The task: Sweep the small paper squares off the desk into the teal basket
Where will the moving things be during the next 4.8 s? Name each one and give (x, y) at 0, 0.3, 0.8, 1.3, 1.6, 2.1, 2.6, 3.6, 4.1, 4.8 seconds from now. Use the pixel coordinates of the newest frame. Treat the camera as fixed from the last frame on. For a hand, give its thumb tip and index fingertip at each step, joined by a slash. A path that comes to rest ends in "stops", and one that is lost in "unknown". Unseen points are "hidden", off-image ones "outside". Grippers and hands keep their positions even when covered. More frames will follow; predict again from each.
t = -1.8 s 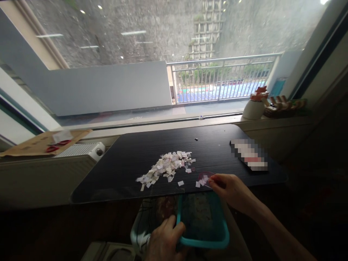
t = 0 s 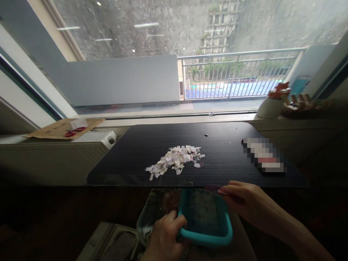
pink transparent protractor: (214, 189) (203, 168) (209, 169) (211, 188) (214, 165) (203, 173) (207, 186) (206, 179) (201, 165) (205, 168)
teal plastic basket: (204, 215) (205, 217) (205, 216) (204, 218) (205, 217) (215, 221) (240, 228) (238, 226) (206, 218) (214, 220)
left hand: (182, 238)/(184, 235) (182, 242)/(184, 235) (183, 241)/(185, 235) (179, 241)/(182, 237) (181, 239)/(184, 234) (193, 249)/(194, 237) (219, 255)/(212, 241) (214, 251)/(209, 237) (183, 235)/(183, 232) (192, 245)/(191, 236)
right hand: (223, 191)/(222, 199) (212, 171)/(210, 176) (215, 176)/(220, 184) (220, 188)/(225, 198) (220, 171)/(218, 172) (214, 174)/(211, 177) (217, 187)/(211, 188) (216, 181)/(211, 183) (207, 166)/(204, 167) (213, 173)/(209, 174)

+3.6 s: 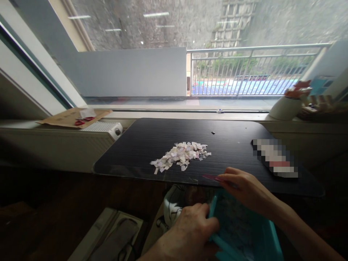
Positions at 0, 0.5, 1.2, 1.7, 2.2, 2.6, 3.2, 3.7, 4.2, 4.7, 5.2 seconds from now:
pink transparent protractor: (212, 178) (206, 163) (211, 166) (213, 179) (213, 181) (214, 185) (212, 185) (217, 173) (221, 157) (220, 157) (218, 157)
teal plastic basket: (243, 228) (208, 216) (217, 219) (239, 227) (242, 228) (243, 228) (241, 226) (233, 229) (214, 225) (212, 222) (216, 222)
left hand: (216, 250)/(212, 235) (184, 230)/(185, 227) (193, 241)/(192, 232) (213, 247)/(210, 234) (219, 251)/(212, 234) (220, 251)/(213, 235) (217, 246)/(211, 233) (204, 252)/(199, 252) (194, 255)/(192, 244) (193, 249)/(190, 235) (192, 256)/(192, 241)
right hand: (222, 181)/(217, 182) (214, 164)/(210, 165) (220, 172)/(215, 173) (222, 182)/(216, 183) (224, 187)/(218, 189) (226, 190)/(219, 192) (224, 184)/(216, 184) (228, 183)/(221, 180) (222, 166)/(221, 163) (222, 165)/(220, 162) (220, 164)/(217, 163)

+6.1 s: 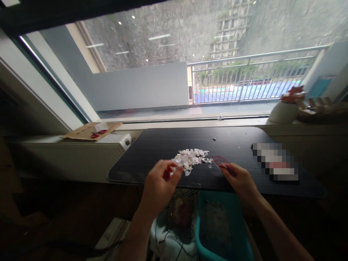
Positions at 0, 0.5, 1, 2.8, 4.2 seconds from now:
pink transparent protractor: (220, 162) (219, 163) (220, 162) (218, 177) (192, 166)
teal plastic basket: (221, 227) (221, 227) (221, 227) (229, 219) (216, 215)
left hand: (181, 166)/(177, 168) (176, 126)/(175, 122) (170, 126)/(167, 122) (202, 233)/(203, 235) (190, 235)/(187, 235)
right hand: (222, 168)/(219, 168) (222, 169)/(218, 168) (223, 169)/(219, 169) (229, 184)/(225, 181) (200, 169)/(197, 168)

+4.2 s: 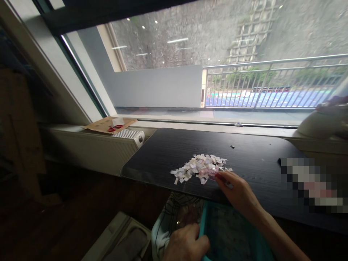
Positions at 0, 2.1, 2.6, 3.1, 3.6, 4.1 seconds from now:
pink transparent protractor: (209, 173) (245, 182) (247, 178) (242, 177) (237, 175) (248, 184)
teal plastic basket: (234, 235) hidden hidden (242, 244) stops
right hand: (219, 178)/(215, 176) (257, 186)/(252, 184) (260, 185)/(255, 185) (252, 184)/(248, 182) (249, 183)/(245, 181) (261, 187)/(255, 187)

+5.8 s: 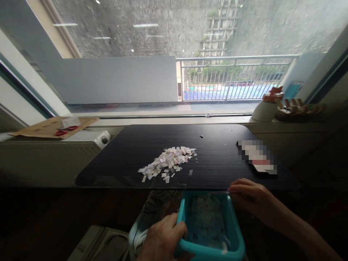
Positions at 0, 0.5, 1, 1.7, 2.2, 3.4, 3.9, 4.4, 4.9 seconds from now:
pink transparent protractor: (222, 191) (207, 172) (195, 176) (179, 177) (177, 181) (182, 174) (180, 178) (188, 172) (186, 171)
teal plastic basket: (209, 223) (232, 227) (232, 225) (207, 221) (204, 221) (205, 221) stops
left hand: (187, 248)/(181, 243) (198, 244)/(199, 242) (202, 245)/(200, 242) outside/(178, 242) outside/(175, 245) outside/(179, 243) stops
right hand: (232, 191)/(225, 192) (219, 177)/(213, 178) (209, 179)/(203, 181) (190, 179)/(186, 182) (188, 182)/(185, 186) (192, 175)/(189, 178) (191, 179)/(188, 183) (196, 176)/(193, 178) (197, 175)/(195, 179)

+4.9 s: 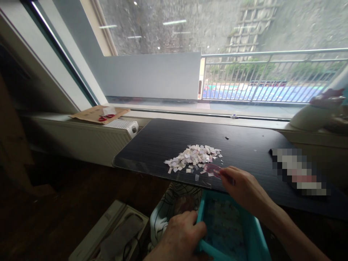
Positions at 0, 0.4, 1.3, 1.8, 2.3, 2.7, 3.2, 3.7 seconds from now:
pink transparent protractor: (213, 170) (216, 168) (224, 169) (215, 167) (222, 169) (212, 173) (205, 187) (204, 176)
right hand: (225, 176)/(222, 179) (227, 175)/(224, 178) (233, 175)/(231, 178) (225, 174)/(221, 176) (231, 174)/(230, 179) (224, 179)/(220, 184) (220, 189)/(215, 193) (217, 185)/(211, 189)

